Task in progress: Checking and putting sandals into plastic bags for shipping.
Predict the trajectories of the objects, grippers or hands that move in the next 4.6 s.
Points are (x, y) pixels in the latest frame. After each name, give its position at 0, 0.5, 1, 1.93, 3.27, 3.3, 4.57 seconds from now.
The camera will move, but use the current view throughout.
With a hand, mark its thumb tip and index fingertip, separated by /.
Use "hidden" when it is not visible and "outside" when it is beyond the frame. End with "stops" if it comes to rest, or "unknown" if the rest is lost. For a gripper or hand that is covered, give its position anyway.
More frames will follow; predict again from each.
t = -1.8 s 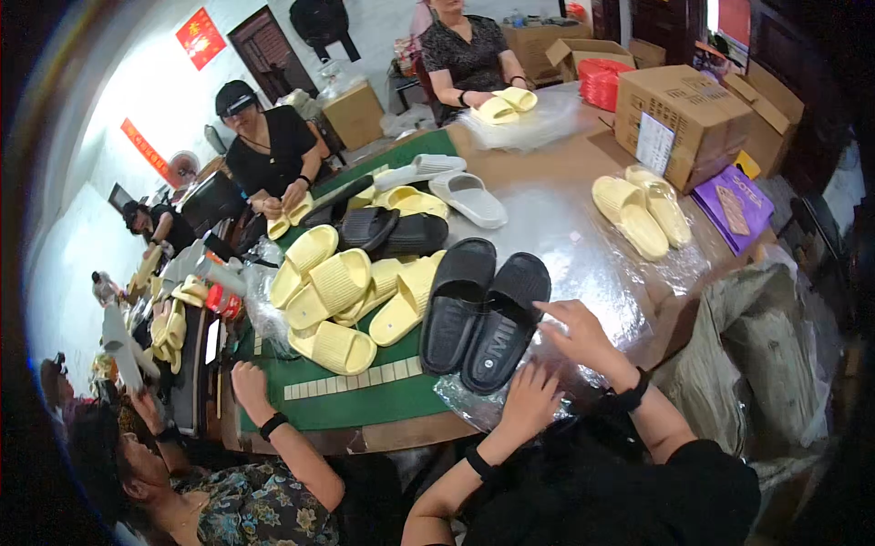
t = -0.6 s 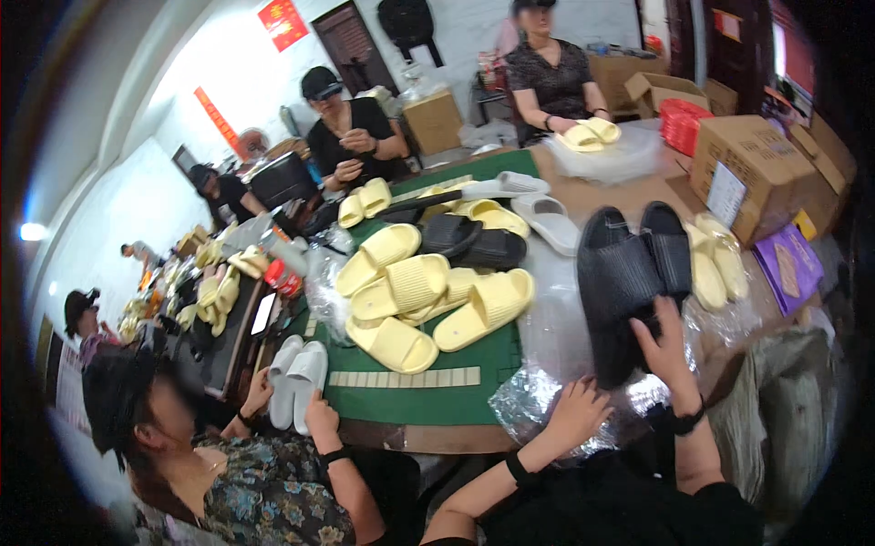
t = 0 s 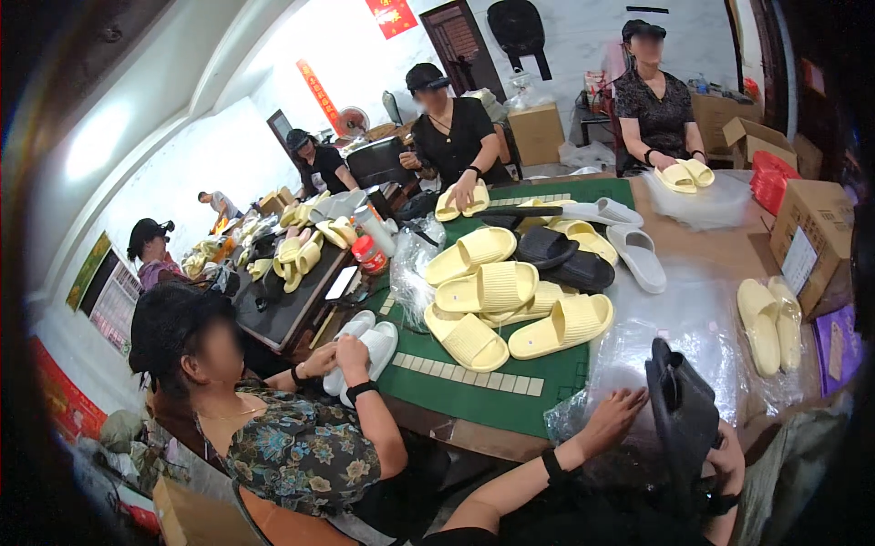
pair of black sandals: (682, 412) (652, 462) (679, 428) (690, 401) (683, 390) (688, 388) (699, 374)
clear plastic bag: (643, 375) (643, 375) (671, 357) (661, 372) (664, 379) (668, 379) (704, 367)
left hand: (629, 419)/(642, 395) (633, 391)/(638, 374) (643, 380)/(650, 358) (669, 422)/(688, 397) (638, 418)/(632, 384) (638, 419)/(636, 385) (636, 432)/(632, 388)
right hand: (701, 456)/(700, 421) (700, 494)/(685, 477) (692, 464)/(693, 447) (676, 446)/(693, 426) (679, 398)/(694, 377) (685, 393)/(700, 372) (691, 452)/(707, 406)

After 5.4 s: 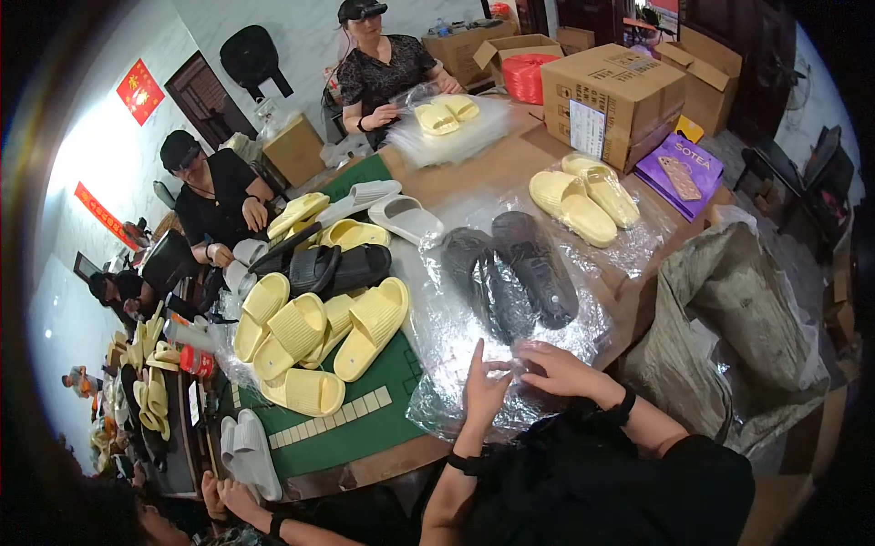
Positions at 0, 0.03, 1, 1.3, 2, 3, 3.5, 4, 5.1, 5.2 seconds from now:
pair of black sandals: (511, 277) (511, 277) (525, 282) (539, 172) (556, 163) stops
clear plastic bag: (509, 293) (509, 293) (524, 298) (548, 189) (565, 174) stops
left hand: (511, 375)/(479, 342) (511, 374)/(479, 341) (546, 447)/(550, 393) unknown
right hand: (525, 378)/(519, 359) (525, 378)/(517, 358) (550, 322)/(539, 319) (568, 210)/(562, 205) (507, 328)/(513, 304) (505, 342)/(507, 319) (507, 341)/(508, 319) (513, 338)/(510, 317) stops

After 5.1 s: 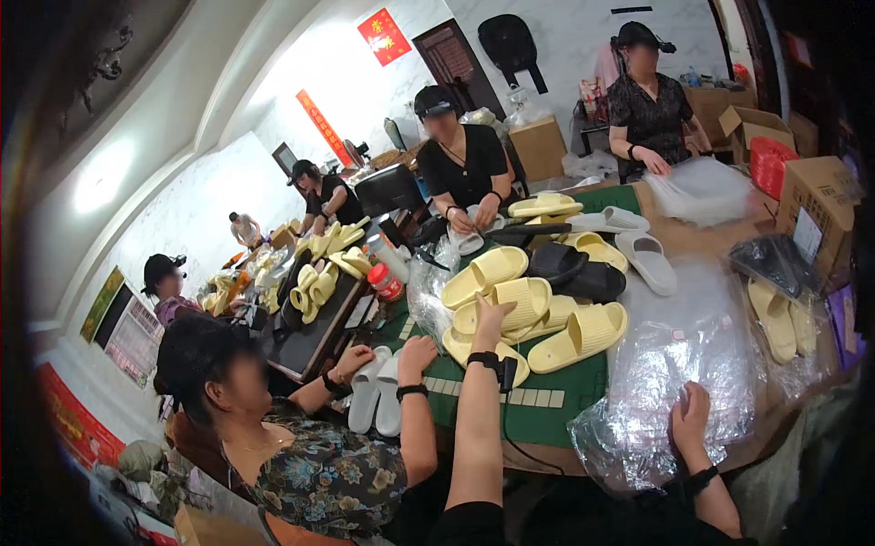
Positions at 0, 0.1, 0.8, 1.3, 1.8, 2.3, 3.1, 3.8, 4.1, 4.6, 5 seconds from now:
pair of yellow sandals: (495, 292) (495, 292) (513, 290) (497, 286) (564, 280) (691, 343) (671, 343) (671, 343) (668, 343) (678, 377) (679, 451)
clear plastic bag: (673, 382) (673, 382) (673, 382) (673, 382) (673, 382) (673, 382) (673, 382) (673, 382) (673, 382) (673, 382) (690, 374)
left hand: (516, 304)/(480, 292) (519, 302)/(489, 288) (529, 284)/(513, 278) (516, 286)/(512, 279) (580, 290)/(564, 276) (695, 329)/(690, 315) (654, 445)/(666, 426) (654, 448)/(660, 430) (654, 447)/(661, 427) (649, 442)/(660, 425) (649, 429)/(658, 411)
right hand: (682, 405)/(689, 387) (684, 406)/(692, 388) (687, 412)/(696, 392) (682, 407)/(689, 389) (683, 408)/(691, 390) (674, 399)/(689, 377) (682, 404)/(698, 381) (660, 368)/(666, 344) (651, 342)/(663, 327) (687, 394)/(688, 369) (694, 479)/(686, 447)

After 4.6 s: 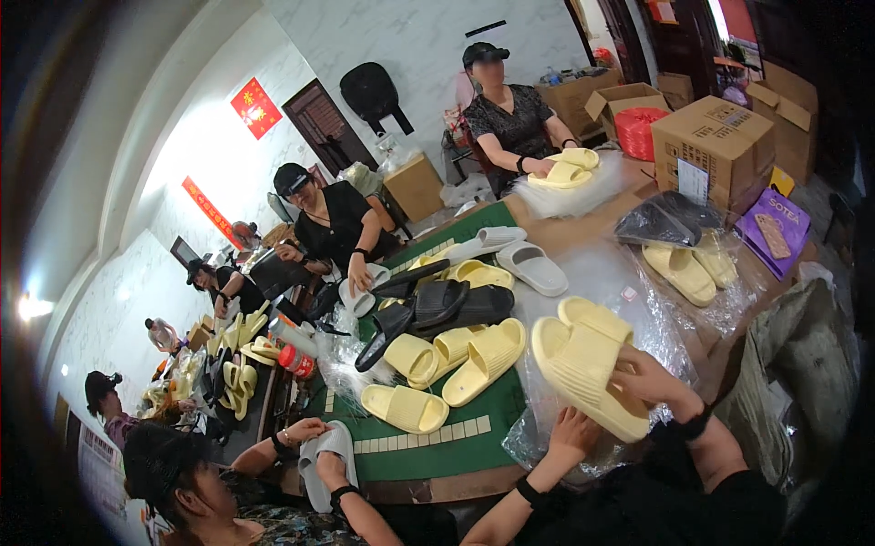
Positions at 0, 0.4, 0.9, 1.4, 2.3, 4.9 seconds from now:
pair of yellow sandals: (588, 366) (619, 430) (616, 433) (618, 435) (615, 438) (618, 349)
clear plastic bag: (615, 358) (615, 352) (615, 355) (630, 349) (661, 349) (680, 347)
left hand: (595, 428)/(599, 408) (587, 417)/(589, 398) (580, 411)/(582, 399) (580, 403)/(580, 394) (571, 376)/(571, 371) unknown
right hand: (605, 378)/(597, 355) (650, 447)/(629, 422) (644, 448)/(624, 424) (644, 449)/(623, 432) (630, 453)/(615, 437) (617, 400)/(618, 374)

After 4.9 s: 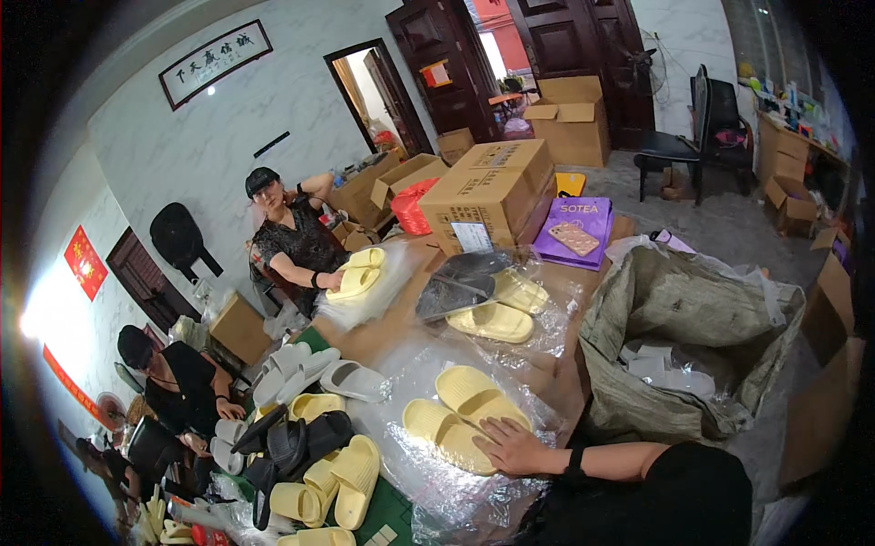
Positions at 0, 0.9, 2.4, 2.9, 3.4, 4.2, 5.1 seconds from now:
pair of yellow sandals: (465, 418) (466, 420) (454, 416) (446, 407) (446, 407) (448, 412) (459, 413)
right hand: (492, 457)/(478, 438) (487, 470)/(478, 436) (501, 435)/(498, 418) (498, 476)/(475, 460) (498, 484)/(491, 475) (515, 475)/(520, 498) (494, 444)/(492, 453)

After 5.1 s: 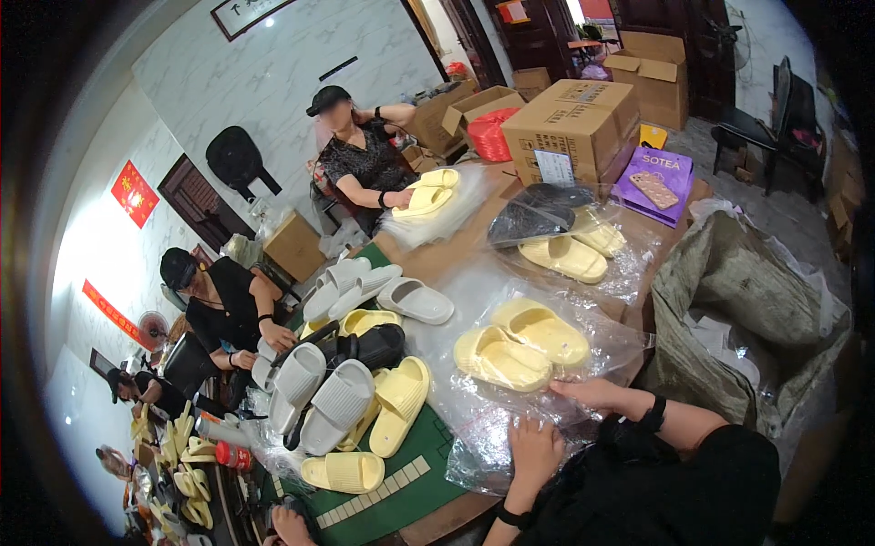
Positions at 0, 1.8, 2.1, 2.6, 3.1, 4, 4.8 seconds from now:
pair of yellow sandals: (522, 344) (542, 202) stops
clear plastic bag: (540, 352) (556, 213) stops
left hand: (558, 435)/(554, 422) (552, 428)/(544, 406) (546, 429)/(539, 409) (549, 428)/(541, 407) (549, 427)/(543, 406) (561, 423)/(549, 402) (533, 421)/(522, 410)
right hand: (549, 385)/(543, 394) outside unknown

